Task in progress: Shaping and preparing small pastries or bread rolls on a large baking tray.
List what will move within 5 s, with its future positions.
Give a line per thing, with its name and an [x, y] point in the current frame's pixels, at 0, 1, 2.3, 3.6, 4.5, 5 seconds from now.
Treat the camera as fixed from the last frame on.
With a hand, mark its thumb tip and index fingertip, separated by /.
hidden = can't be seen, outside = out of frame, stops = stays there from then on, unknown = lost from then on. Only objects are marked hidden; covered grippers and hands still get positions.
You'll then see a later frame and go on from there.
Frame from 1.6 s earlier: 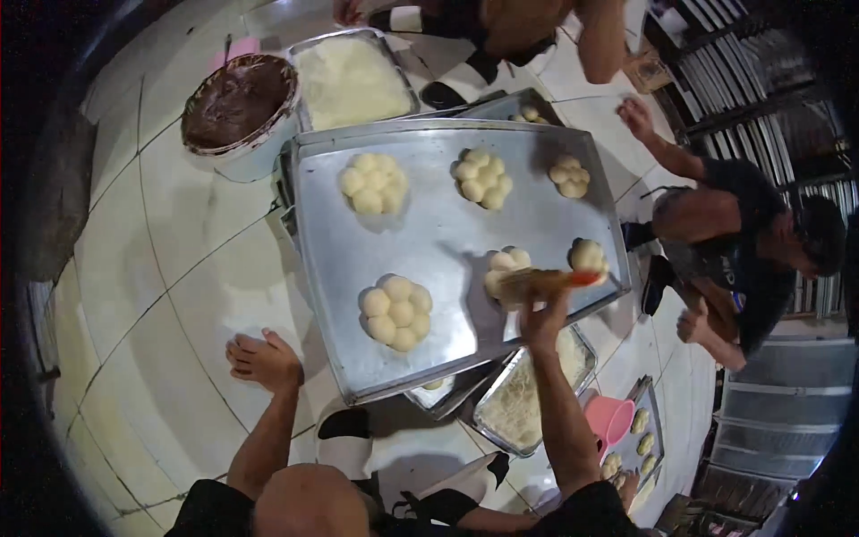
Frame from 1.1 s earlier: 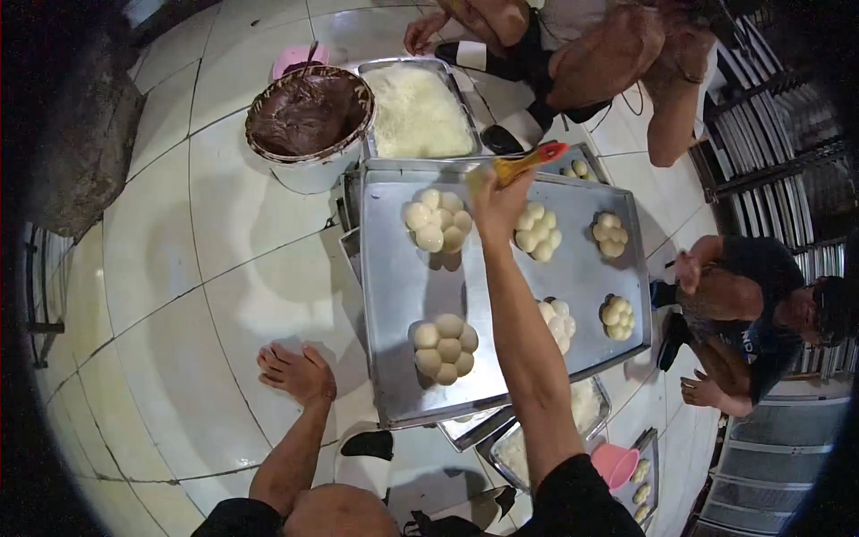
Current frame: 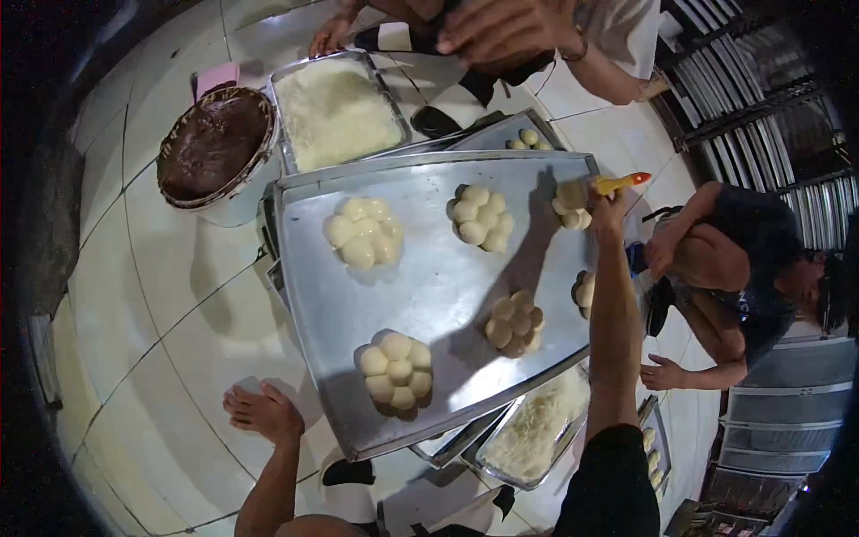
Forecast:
yellow pastry brush with red tip: [608, 185] [640, 363] [663, 427] [701, 510] [683, 530] [683, 530]
left hand: [258, 388]/[232, 388] [255, 378]/[232, 383] [259, 374]/[235, 380] outside outside outside
right hand: [605, 194]/[619, 193] [598, 317]/[610, 306] [629, 379]/[641, 360] [624, 433]/[635, 422] [559, 415]/[563, 402] [576, 412]/[588, 396]

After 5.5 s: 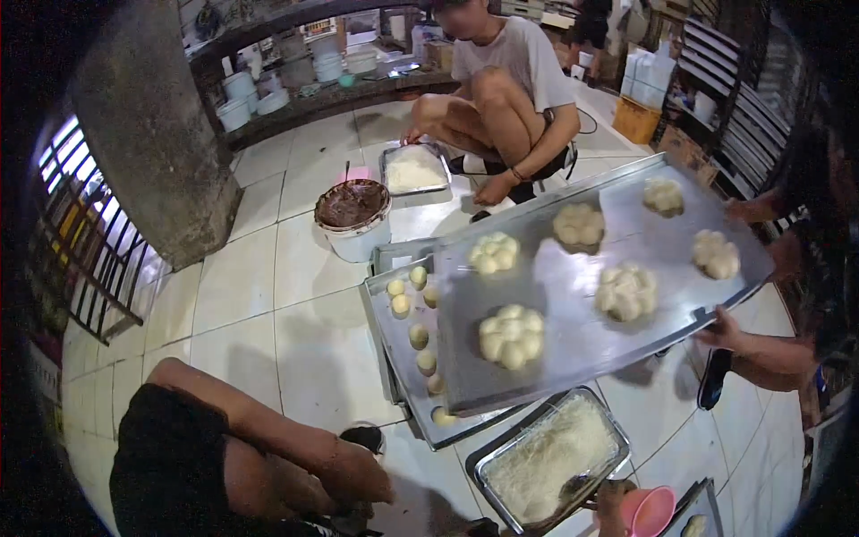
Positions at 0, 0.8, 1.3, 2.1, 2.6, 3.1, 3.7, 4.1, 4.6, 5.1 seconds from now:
small plain dough ball: [442, 416] [442, 416] [442, 416] [438, 414] [569, 279] [524, 280] stops
small plain dough ball: [436, 384] [436, 384] [436, 384] [436, 384] [550, 284] [503, 271] stops
pair of plain dough balls: hidden [461, 375] [461, 375] [461, 375] [461, 375] [456, 366] [560, 286] [536, 299] stops
left hand: [361, 505]/[369, 495] outside [470, 467]/[467, 465] [436, 415]/[451, 394] [561, 289]/[568, 265] [459, 374]/[465, 354] [566, 322]/[568, 299] [487, 474]/[497, 466] [490, 513]/[499, 505] [475, 521]/[485, 515]
right hand: [596, 496]/[605, 495] [578, 474]/[581, 463] [575, 467]/[582, 454] [599, 479]/[601, 472] [604, 482]/[608, 475] [582, 479]/[585, 473] [593, 481]/[594, 475] [570, 465]/[579, 456] [569, 457]/[579, 444] [579, 461]/[597, 444]

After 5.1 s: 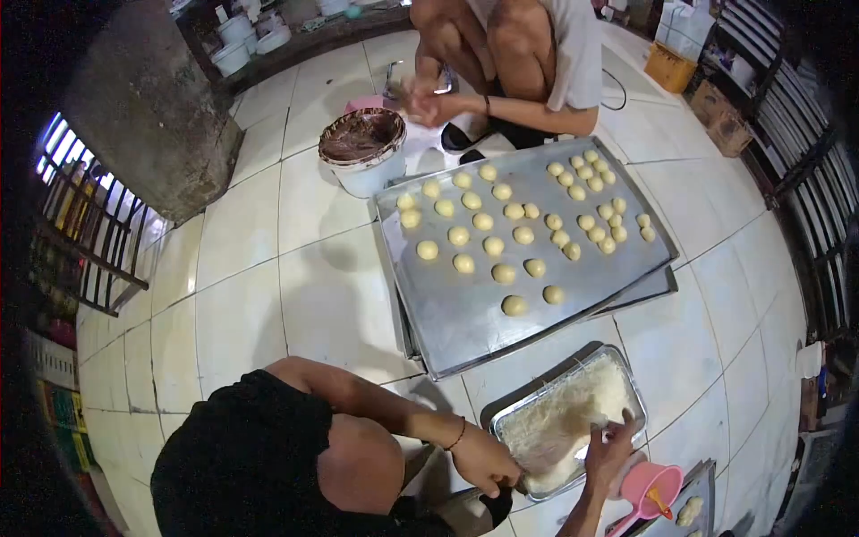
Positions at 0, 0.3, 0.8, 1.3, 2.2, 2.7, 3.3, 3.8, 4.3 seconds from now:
chocolate-filled dough piece: hidden [421, 137] [421, 137] [421, 137] [579, 394] [598, 409] [611, 428] [610, 418] [604, 409]
left hand: [490, 491]/[500, 483] [491, 485]/[505, 474] [484, 482]/[497, 473] [434, 324]/[435, 325] [584, 362]/[586, 385] [587, 405]/[595, 399] [575, 419]/[614, 396] [591, 423]/[621, 384] [578, 404]/[596, 381]
right hand: [599, 429]/[619, 413] [598, 440]/[616, 425] [621, 434]/[627, 422] [585, 430]/[590, 413] [605, 439]/[612, 429] [592, 420]/[603, 403] [592, 424]/[602, 414] stops

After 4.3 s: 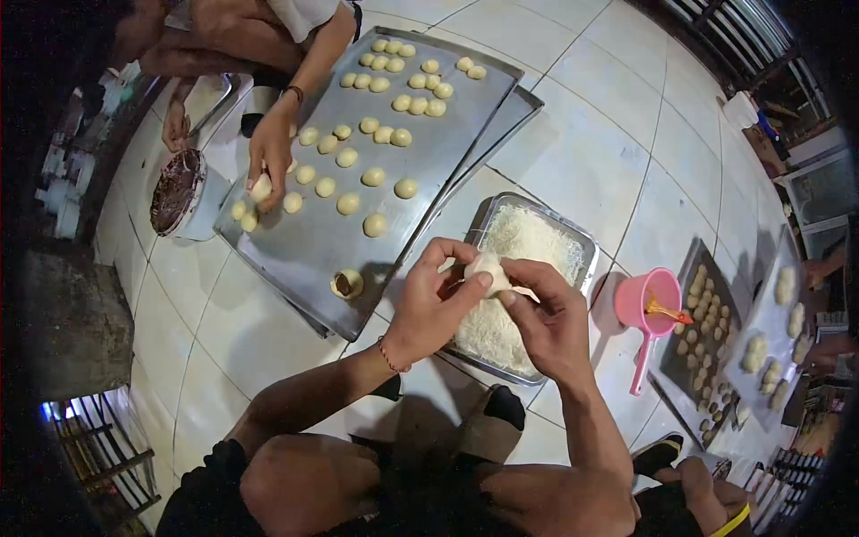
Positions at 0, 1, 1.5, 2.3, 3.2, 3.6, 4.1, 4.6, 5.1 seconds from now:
chocolate-filled dough piece: [487, 274] [357, 250] stops
chocolate-filled dough piece: [346, 283] [344, 279] [343, 278] [485, 269] [510, 281] [501, 276] [482, 291] [473, 311] [337, 268]
left hand: [473, 281]/[478, 245] [368, 266]/[362, 240] [343, 283]/[349, 264] [460, 247]/[482, 259] [483, 294]/[508, 252] [492, 291]/[498, 240] [479, 298]/[479, 252] [456, 285]/[481, 280] [353, 275]/[336, 252]
right hand: [507, 294]/[507, 279] [512, 300]/[511, 284] [540, 303]/[544, 286] [545, 285]/[542, 279] [508, 294]/[506, 277] [508, 291]/[503, 281] [502, 300]/[502, 277] [495, 314]/[491, 303] [476, 335]/[471, 313]

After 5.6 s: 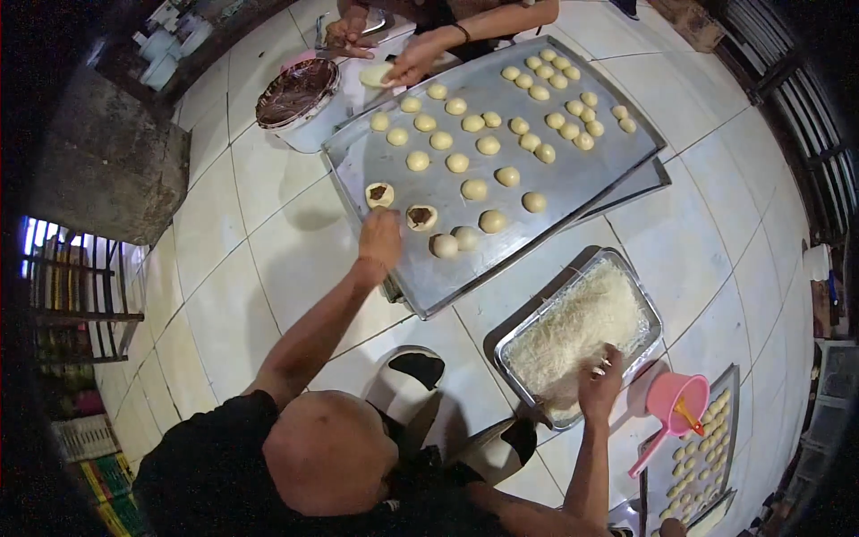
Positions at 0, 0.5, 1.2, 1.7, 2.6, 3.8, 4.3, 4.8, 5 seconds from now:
chocolate-filled dough piece: [421, 217] [524, 241] [588, 322] [596, 339] [589, 344] [455, 231] [443, 230] stops
chocolate-filled dough piece: hidden [423, 188] [423, 188] [423, 188] [423, 188] [423, 188] [423, 188] [428, 183] [500, 217]
left hand: [394, 230]/[394, 207] [501, 225]/[519, 225] [577, 324]/[589, 310] [556, 344]/[598, 321] [586, 347]/[600, 317] [454, 236]/[457, 217] [449, 228]/[441, 219] [419, 190]/[422, 181] [473, 208]/[482, 194]
right hand: [587, 369]/[593, 356] [597, 368]/[602, 356] [601, 340]/[611, 324] [584, 349]/[595, 342] [600, 352]/[603, 338] [580, 363]/[580, 348] [589, 365]/[598, 348] [605, 367]/[607, 356] [597, 374]/[600, 364]

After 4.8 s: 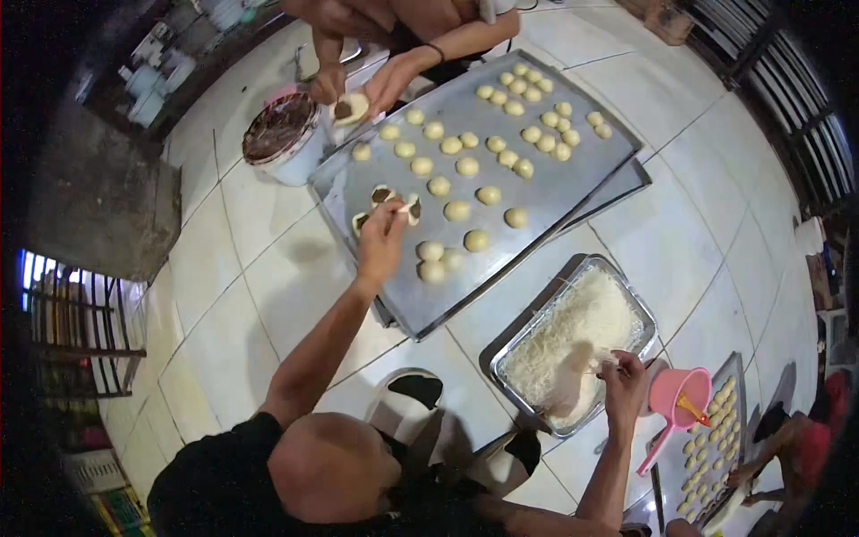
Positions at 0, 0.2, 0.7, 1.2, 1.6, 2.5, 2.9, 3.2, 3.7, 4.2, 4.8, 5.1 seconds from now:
chocolate-filled dough piece: [409, 209] [477, 237] [583, 326] [577, 344] [572, 341] [573, 343] [540, 364] [455, 334] [412, 261] stops
chocolate-filled dough piece: [349, 109] [349, 109] [349, 109] [349, 109] [349, 109] [349, 109] [349, 109] [349, 109] [349, 109] [411, 210] [561, 319] [573, 331]
left hand: [403, 217]/[405, 208] [454, 230]/[462, 216] [577, 328]/[587, 313] [558, 349]/[586, 311] [548, 335]/[564, 300] [557, 340]/[574, 312] [536, 344]/[553, 355] [460, 340]/[469, 321] [403, 260]/[404, 235] [413, 218]/[415, 203] [542, 298]/[559, 296] [559, 321]/[569, 311]
right hand: [601, 371]/[602, 360] [595, 379]/[596, 369] [585, 341]/[593, 321] [586, 357]/[590, 347] [577, 356]/[581, 347] [582, 357]/[585, 348] [549, 374]/[551, 362] [513, 387]/[514, 369] [598, 399]/[603, 393] [574, 353]/[583, 332] [607, 372]/[606, 362] [597, 352]/[599, 335]

